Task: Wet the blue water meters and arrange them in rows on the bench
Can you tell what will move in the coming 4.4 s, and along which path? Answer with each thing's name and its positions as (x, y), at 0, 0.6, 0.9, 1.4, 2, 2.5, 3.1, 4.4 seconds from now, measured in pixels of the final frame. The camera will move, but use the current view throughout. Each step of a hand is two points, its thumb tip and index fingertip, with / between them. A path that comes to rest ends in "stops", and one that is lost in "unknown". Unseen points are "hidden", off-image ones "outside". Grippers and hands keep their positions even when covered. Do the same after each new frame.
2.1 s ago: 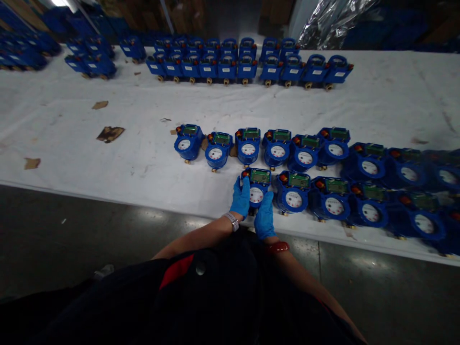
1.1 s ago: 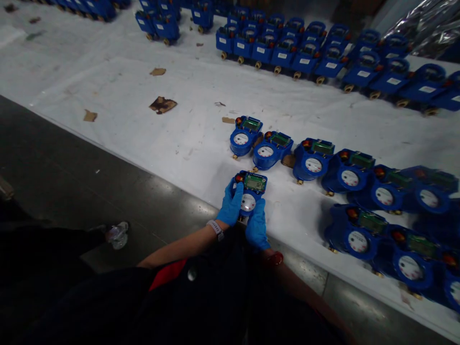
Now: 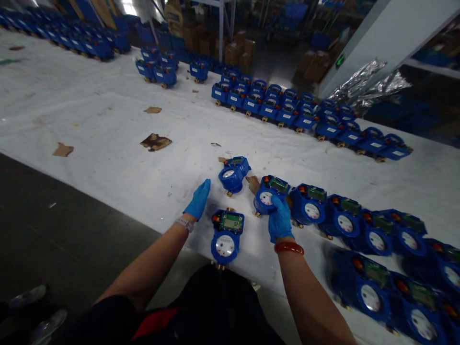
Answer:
blue water meter: (234, 173) (235, 176) (240, 178) (223, 176) stops

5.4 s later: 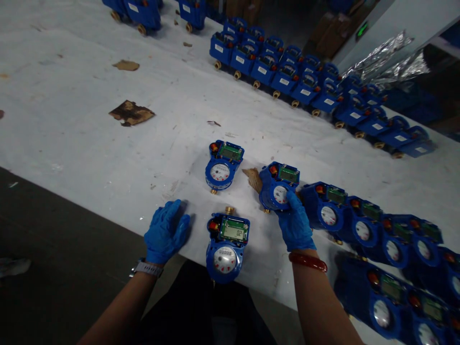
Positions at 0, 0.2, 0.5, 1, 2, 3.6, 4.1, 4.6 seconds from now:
blue water meter: (280, 187) (279, 186) (279, 186) (280, 187) (272, 180) stops
right hand: (288, 192)/(286, 188) (287, 192)/(286, 188) (288, 191)/(286, 186) (287, 190)/(286, 186) (275, 184)/(274, 182) (293, 190)/(284, 186) (286, 243)/(280, 228) (251, 263)/(249, 244)

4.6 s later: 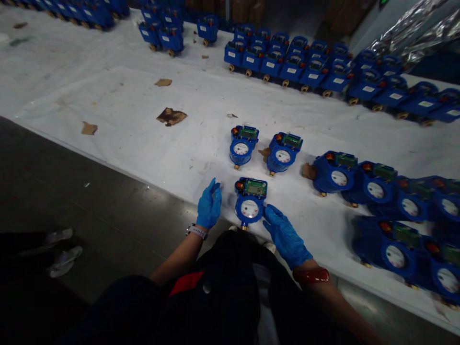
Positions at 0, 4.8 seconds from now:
left hand: (219, 191)/(214, 180) (270, 231)/(269, 219)
right hand: (270, 211)/(268, 205) (369, 293)/(360, 284)

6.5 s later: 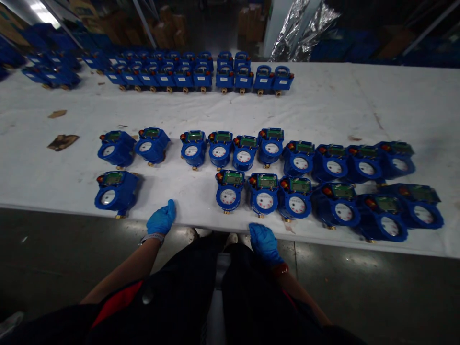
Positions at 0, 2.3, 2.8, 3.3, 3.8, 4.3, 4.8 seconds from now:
left hand: (173, 202)/(173, 212) (193, 194)/(196, 189) (195, 201)/(196, 202) (196, 202)/(195, 203) (199, 203)/(198, 202) (201, 201)/(202, 201) (201, 199)/(205, 202)
right hand: (253, 234)/(248, 226) (246, 223)/(246, 217) (238, 227)/(241, 229) (235, 228)/(240, 229) (240, 227)/(241, 229) (244, 226)/(243, 227) (243, 229)/(249, 226)

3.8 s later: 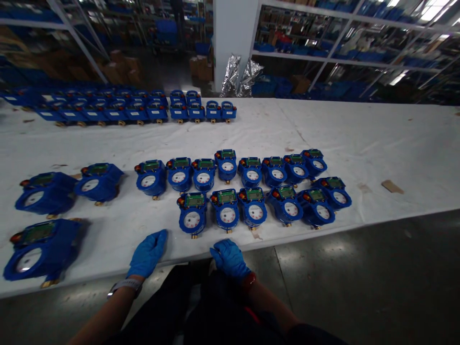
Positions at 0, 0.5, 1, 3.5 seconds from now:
left hand: (164, 236)/(164, 235) (166, 232)/(169, 232) (166, 230)/(172, 232) (145, 189)/(147, 184)
right hand: (213, 249)/(215, 251) (216, 246)/(217, 249) (216, 250)/(223, 246) (163, 203)/(177, 201)

